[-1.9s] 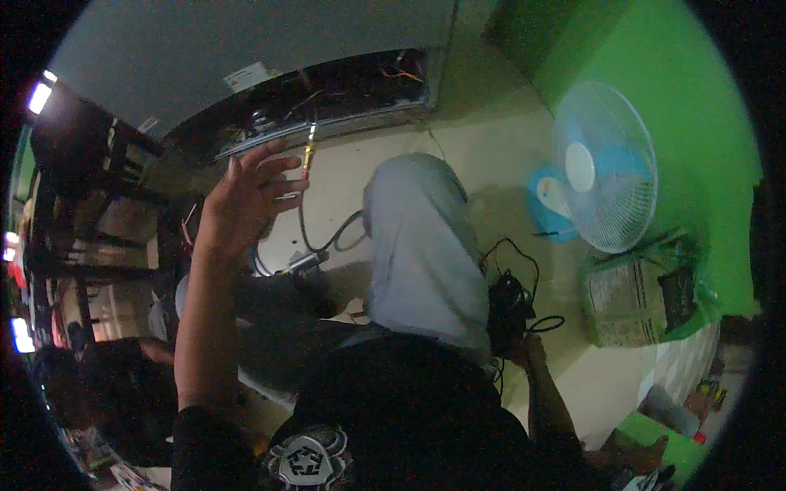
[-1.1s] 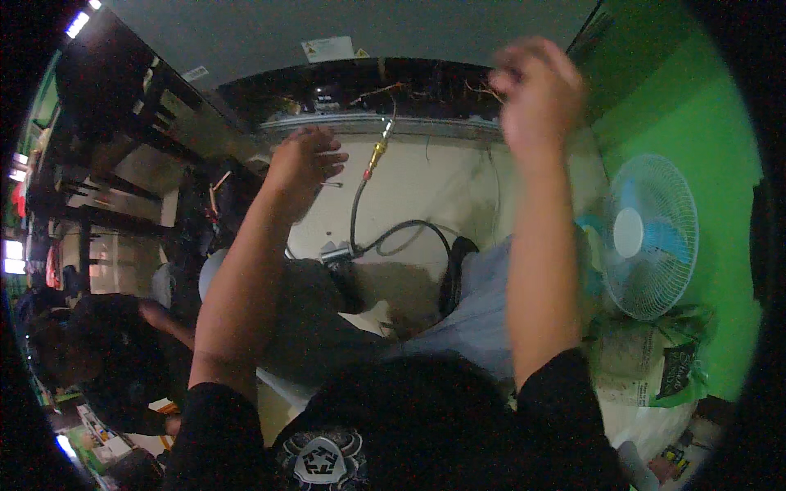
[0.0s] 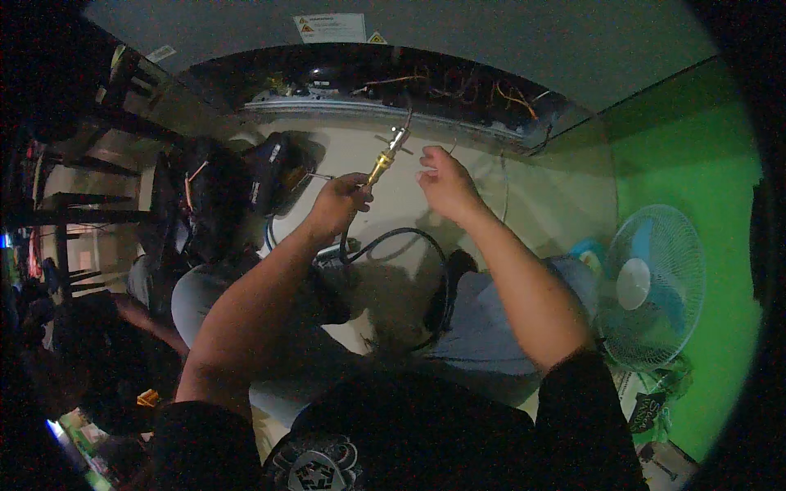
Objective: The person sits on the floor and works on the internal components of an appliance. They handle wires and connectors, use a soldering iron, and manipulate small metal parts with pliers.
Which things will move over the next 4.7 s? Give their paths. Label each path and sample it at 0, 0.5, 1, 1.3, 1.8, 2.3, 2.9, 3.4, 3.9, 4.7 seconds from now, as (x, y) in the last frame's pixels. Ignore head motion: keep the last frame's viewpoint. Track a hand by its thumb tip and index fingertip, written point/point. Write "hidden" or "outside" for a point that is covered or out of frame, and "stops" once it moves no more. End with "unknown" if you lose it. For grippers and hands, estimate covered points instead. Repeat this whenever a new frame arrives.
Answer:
silver metal tubing tool: (334, 254) (338, 243) (337, 248) (345, 204) (346, 217) (351, 231) stops
brass and silver T-handle connector: (387, 156) (386, 157) (386, 157) (386, 157) (386, 157) (386, 157) (394, 138) (390, 145) (392, 144) (385, 158)
left hand: (368, 191)/(371, 183) (327, 251)/(327, 240) (340, 248)/(337, 233) (344, 218)/(335, 206) (344, 227)/(333, 217) (341, 181)/(337, 171) (387, 138)/(396, 152) (389, 136)/(392, 154) (383, 138)/(394, 152) (368, 185)/(371, 194)
right hand: (419, 176)/(425, 150) (407, 190)/(410, 160) (410, 191)/(412, 161) (415, 189)/(415, 160) (415, 190)/(417, 165) (410, 157)/(416, 139) (389, 139)/(415, 139) (386, 130)/(404, 135) (386, 134)/(410, 151) (387, 133)/(391, 133)

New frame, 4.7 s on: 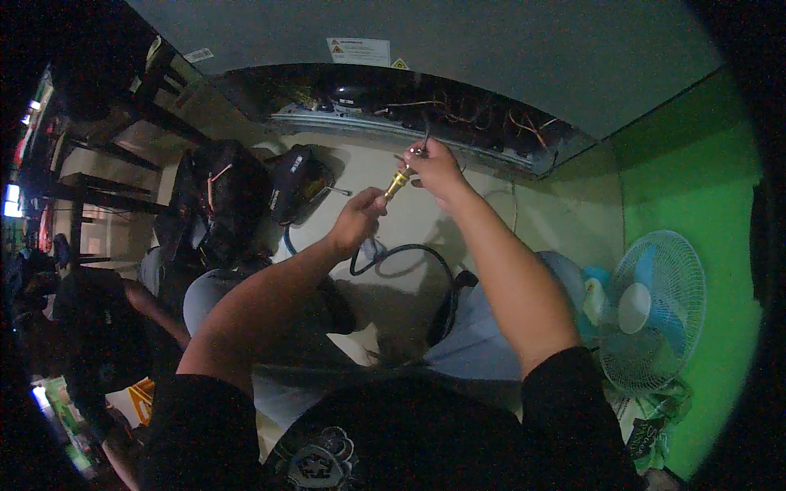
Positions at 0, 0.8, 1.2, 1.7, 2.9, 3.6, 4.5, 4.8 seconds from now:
left hand: (384, 201)/(386, 210) (382, 196)/(383, 206) (384, 199)/(383, 205) (380, 194)/(383, 204) (348, 319)/(323, 322) (345, 321)/(316, 323) (356, 328)/(339, 324) (356, 330)/(341, 325)
right hand: (405, 153)/(408, 153) (406, 152)/(408, 153) (408, 153)/(410, 153) (408, 156)/(411, 157) (414, 343)/(415, 342) (407, 351)/(408, 349) (398, 345)/(399, 344) (390, 342)/(391, 340)

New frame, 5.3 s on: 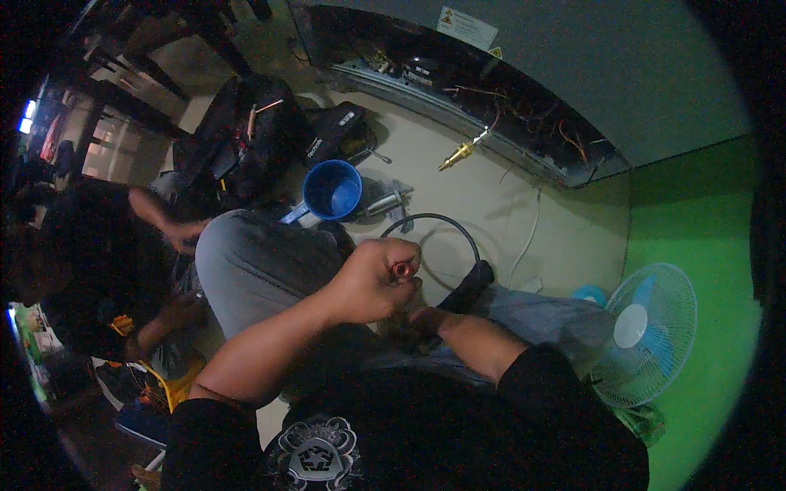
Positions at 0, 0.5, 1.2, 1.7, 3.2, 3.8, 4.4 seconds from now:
black hose with red couplers: (457, 223) (465, 171) (433, 278) (432, 282) (447, 289) (439, 301) (436, 276)
left hand: (410, 287)/(399, 276) (399, 242)/(379, 237) (420, 333)/(401, 325) (425, 332)/(404, 321) (425, 340)/(409, 328) (419, 341)/(390, 330) (430, 251)/(429, 247)
right hand: (412, 329)/(411, 328) (442, 274)/(441, 268) (438, 332)/(464, 337) (433, 325)/(459, 327) (430, 329)/(449, 316) (422, 332)/(441, 320) (460, 259)/(463, 243)

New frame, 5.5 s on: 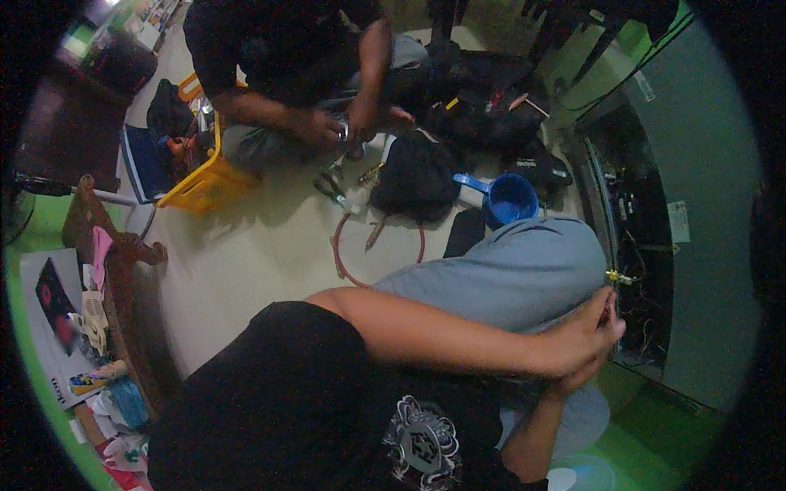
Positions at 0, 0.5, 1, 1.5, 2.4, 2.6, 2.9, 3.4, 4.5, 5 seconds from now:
black hose with red couplers: hidden (542, 359) (557, 359) (595, 310) (559, 335) (556, 330) (555, 326) (554, 330) (538, 333) (541, 343)
red hose with brass fittings: (366, 285) (378, 287) (354, 287) (529, 12) (581, 285) (571, 283) (557, 279) (587, 274) (552, 365) (552, 368)
left hand: (622, 329)/(619, 314) (346, 235)/(335, 234) (332, 241)/(332, 240) (603, 245)/(590, 283) (570, 196)/(560, 206) (558, 196)/(544, 200) (544, 174)/(527, 179) (573, 233)/(580, 219) (596, 313)/(575, 312) (597, 327)/(566, 326)
right hand: (589, 327)/(607, 306) (593, 324)/(614, 309) (613, 328)/(629, 313) (570, 348)/(583, 336) (587, 366)/(596, 359) (587, 356)/(592, 356) (585, 351)/(593, 351) (587, 357)/(594, 358) (585, 360)/(588, 357) (596, 347)/(587, 357)

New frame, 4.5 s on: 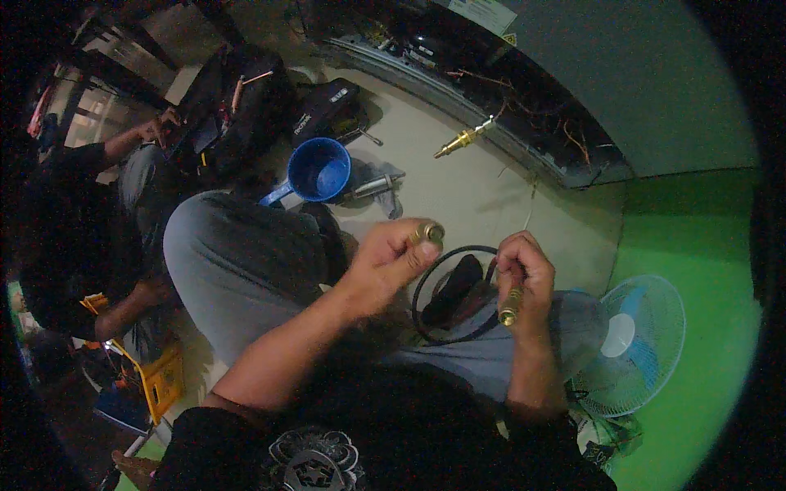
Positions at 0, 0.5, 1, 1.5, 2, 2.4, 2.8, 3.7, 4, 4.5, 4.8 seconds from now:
black hose with red couplers: (415, 301) (419, 319) (423, 328) (439, 356) (228, 414) (193, 416) hidden hidden hidden hidden hidden
red hose with brass fittings: (454, 328) (457, 331) (461, 295) (363, 326) (73, 394) (107, 326) (158, 317) (413, 356) (409, 353) (406, 338) (404, 258)
left hand: (439, 250)/(420, 262) (452, 268)/(425, 284) (470, 291)/(481, 262) (354, 327)/(380, 251) unknown
right hand: (506, 270)/(506, 269) (498, 260)/(503, 270) (470, 257)/(474, 235) (373, 443)/(352, 463) unknown

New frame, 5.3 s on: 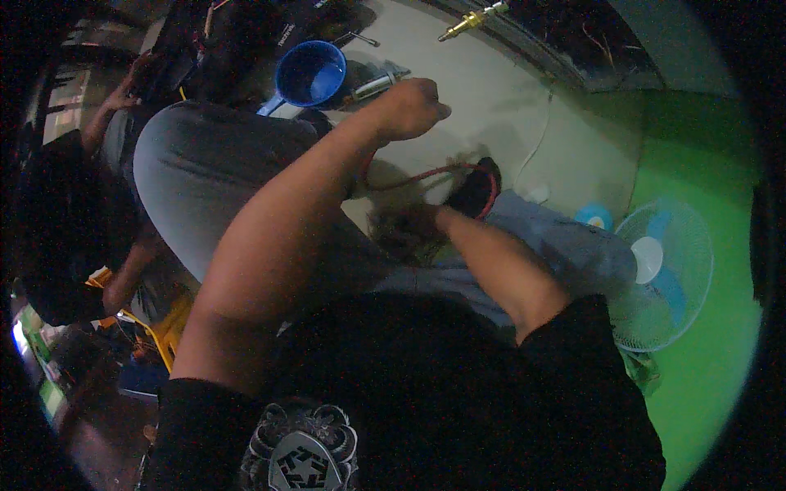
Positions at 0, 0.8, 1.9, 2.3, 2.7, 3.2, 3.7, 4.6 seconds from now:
red hose with brass fittings: (430, 173) (443, 169) (451, 162) (461, 168) (455, 206) (461, 219) (442, 184) (373, 231)
left hand: (441, 111)/(426, 110) (446, 128)/(461, 136) (438, 103)/(454, 104) (467, 78)/(464, 67) (469, 113)/(467, 107) (459, 107)/(471, 120) (486, 130)/(492, 115) (383, 255)/(351, 208)
right hand: (408, 240)/(402, 237) (407, 248)/(404, 243) (413, 240)/(410, 237) (493, 119)/(490, 104) (506, 140)/(516, 113) (510, 143)/(525, 126) (493, 118)/(503, 75) (357, 266)/(347, 152)

